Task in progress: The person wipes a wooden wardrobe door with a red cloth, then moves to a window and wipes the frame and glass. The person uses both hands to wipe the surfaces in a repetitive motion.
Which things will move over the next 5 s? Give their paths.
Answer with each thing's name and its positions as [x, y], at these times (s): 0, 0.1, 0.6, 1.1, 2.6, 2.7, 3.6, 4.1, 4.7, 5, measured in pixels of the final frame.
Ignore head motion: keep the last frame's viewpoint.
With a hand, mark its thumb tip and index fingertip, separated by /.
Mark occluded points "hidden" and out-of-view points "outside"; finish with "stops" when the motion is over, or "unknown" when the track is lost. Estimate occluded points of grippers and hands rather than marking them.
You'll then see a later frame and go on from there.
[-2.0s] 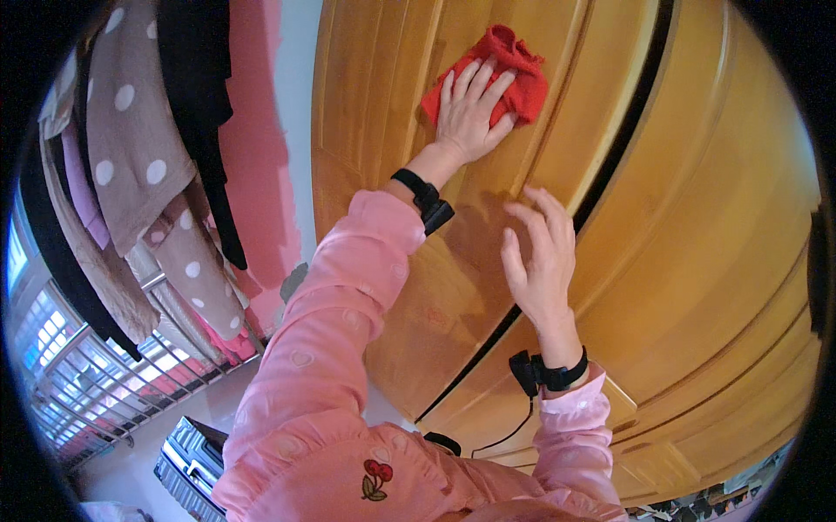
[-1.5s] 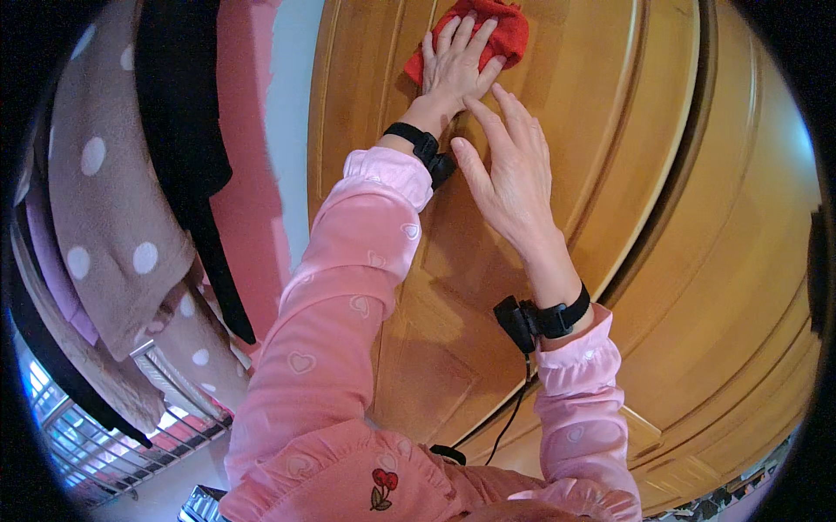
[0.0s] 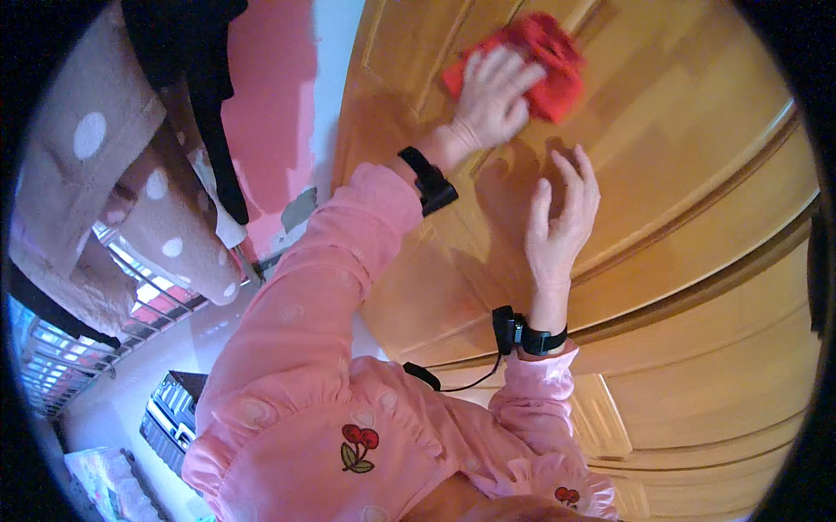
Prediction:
red cloth: [525, 65] [485, 57] [551, 137] [583, 173] [473, 183] [476, 160] [505, 253] [476, 303] [494, 300] [561, 310]
left hand: [524, 102]/[538, 67] [497, 82]/[493, 44] [549, 146]/[545, 106] [493, 183]/[509, 155] [454, 159]/[467, 131] [449, 147]/[459, 115] [484, 209]/[510, 183] [482, 213]/[506, 181] [481, 221]/[503, 181] [491, 228]/[506, 182]
right hand: [540, 180]/[555, 151] [533, 202]/[546, 175] [554, 229]/[570, 202] [538, 217]/[554, 178] [453, 212]/[448, 186] [448, 185]/[444, 156] [492, 284]/[487, 251] [468, 326]/[461, 304] [486, 323]/[477, 303] [547, 333]/[546, 308]

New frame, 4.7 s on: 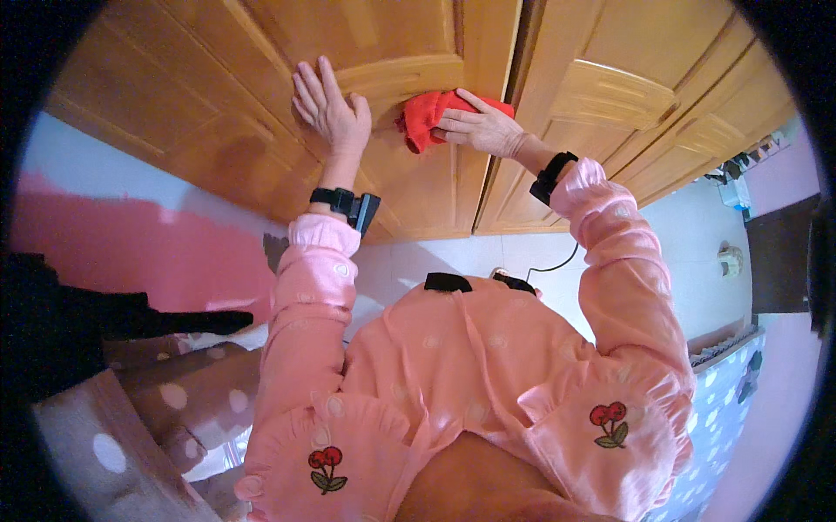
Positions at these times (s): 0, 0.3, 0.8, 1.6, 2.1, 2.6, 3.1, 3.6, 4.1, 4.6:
red cloth: [444, 117] [487, 60] outside hidden hidden hidden hidden hidden outside outside
left hand: [354, 94]/[321, 58] [364, 88]/[322, 56] [480, 17]/outside unknown
right hand: [462, 136]/[438, 134] [503, 86]/[476, 73] [528, 3]/outside unknown

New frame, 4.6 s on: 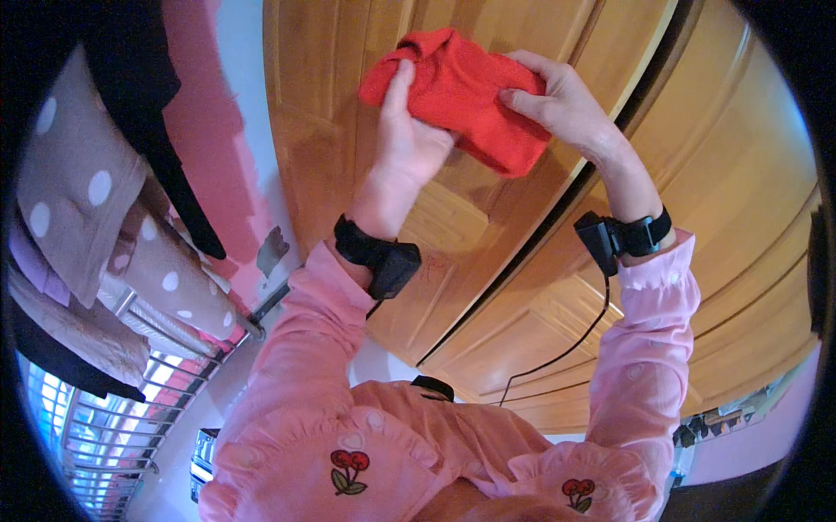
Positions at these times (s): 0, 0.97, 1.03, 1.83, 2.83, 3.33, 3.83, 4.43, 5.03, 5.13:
red cloth: [462, 97] outside outside [401, 5] [371, 108] [519, 158] [413, 168] [425, 169] [488, 124] [489, 126]
left hand: [405, 67]/[435, 57] [454, 4]/outside [471, 15]/outside [416, 29]/outside [395, 122]/[364, 105] [520, 198]/[519, 160] [456, 190]/[419, 164] [458, 189]/[421, 166] [507, 156]/[488, 110] [506, 157]/[489, 112]
right hand: [497, 96]/[482, 71] [489, 65]/[492, 29] [485, 65]/[490, 29] [417, 101]/[413, 66] [440, 129]/[429, 93] [544, 194]/[554, 161] [512, 180]/[515, 153] [510, 181]/[513, 153] [510, 185]/[521, 159] unknown

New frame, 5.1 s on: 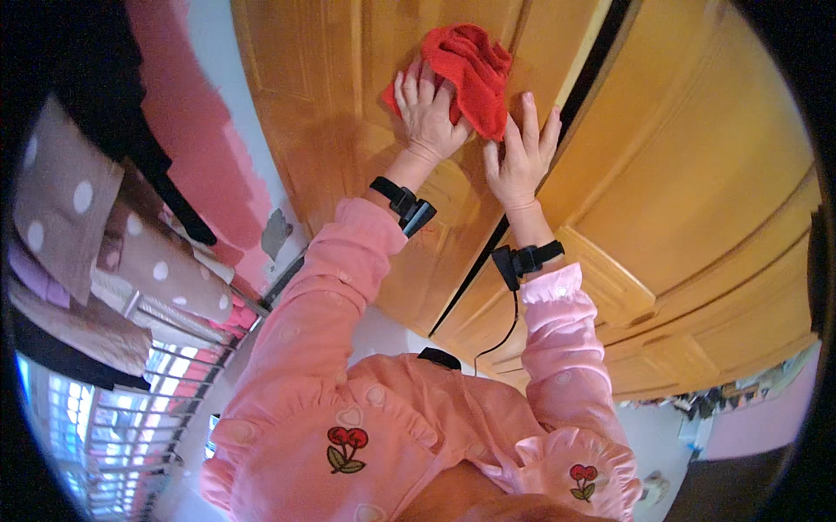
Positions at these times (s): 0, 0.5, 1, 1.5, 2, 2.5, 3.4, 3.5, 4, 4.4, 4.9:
red cloth: [460, 78] [480, 68] [463, 72] [466, 167] [562, 254] [589, 298] [603, 312] [607, 299] [552, 314] [574, 300] [599, 277]
left hand: [482, 108]/[457, 65] [491, 108]/[470, 61] [445, 123]/[447, 83] [449, 174]/[454, 160] [482, 209]/[491, 206] [554, 246]/[572, 245] [574, 252]/[600, 252] [574, 253]/[599, 251] [574, 251]/[599, 249] [575, 251]/[599, 249] [566, 258]/[589, 246]

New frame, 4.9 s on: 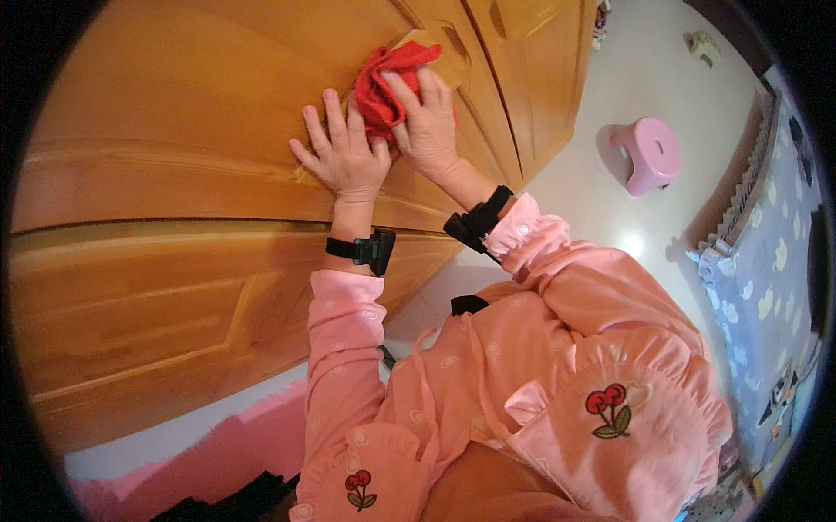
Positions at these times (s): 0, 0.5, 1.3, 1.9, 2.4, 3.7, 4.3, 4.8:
red cloth: [395, 89] [395, 80] [313, 151] [267, 239] [256, 291] hidden hidden hidden
left hand: [369, 126]/[353, 97] [377, 120]/[360, 94] [339, 206]/[295, 195] [310, 263]/[294, 278] [255, 276]/[246, 286] unknown
right hand: [395, 112]/[386, 70] [381, 105]/[378, 64] [309, 181]/[280, 183] [281, 260]/[262, 283] [251, 276]/[226, 300] unknown

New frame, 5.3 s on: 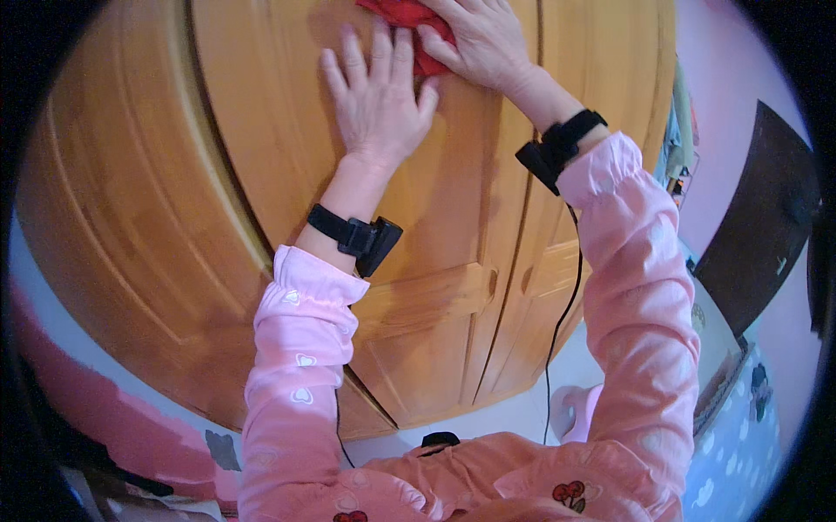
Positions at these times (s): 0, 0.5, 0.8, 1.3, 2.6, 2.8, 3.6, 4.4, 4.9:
red cloth: [418, 20] [453, 82] [467, 86] [456, 53] [569, 23] [570, 19] [563, 37] [593, 74] [575, 60]
left hand: [426, 78]/[403, 24] [420, 79]/[403, 23] [419, 80]/[402, 22] [421, 82]/[404, 27] [418, 83]/[405, 31] [438, 91]/[437, 39] [522, 138]/[534, 102] [532, 141]/[542, 99] [531, 140]/[539, 99]
right hand: [424, 25]/outside [464, 47]/[463, 10] [481, 83]/[468, 41] [480, 70]/[465, 33] [561, 33]/[571, 3] [552, 29]/[569, 2] [553, 62]/[564, 30] [589, 83]/[609, 54] [557, 58]/[584, 13]

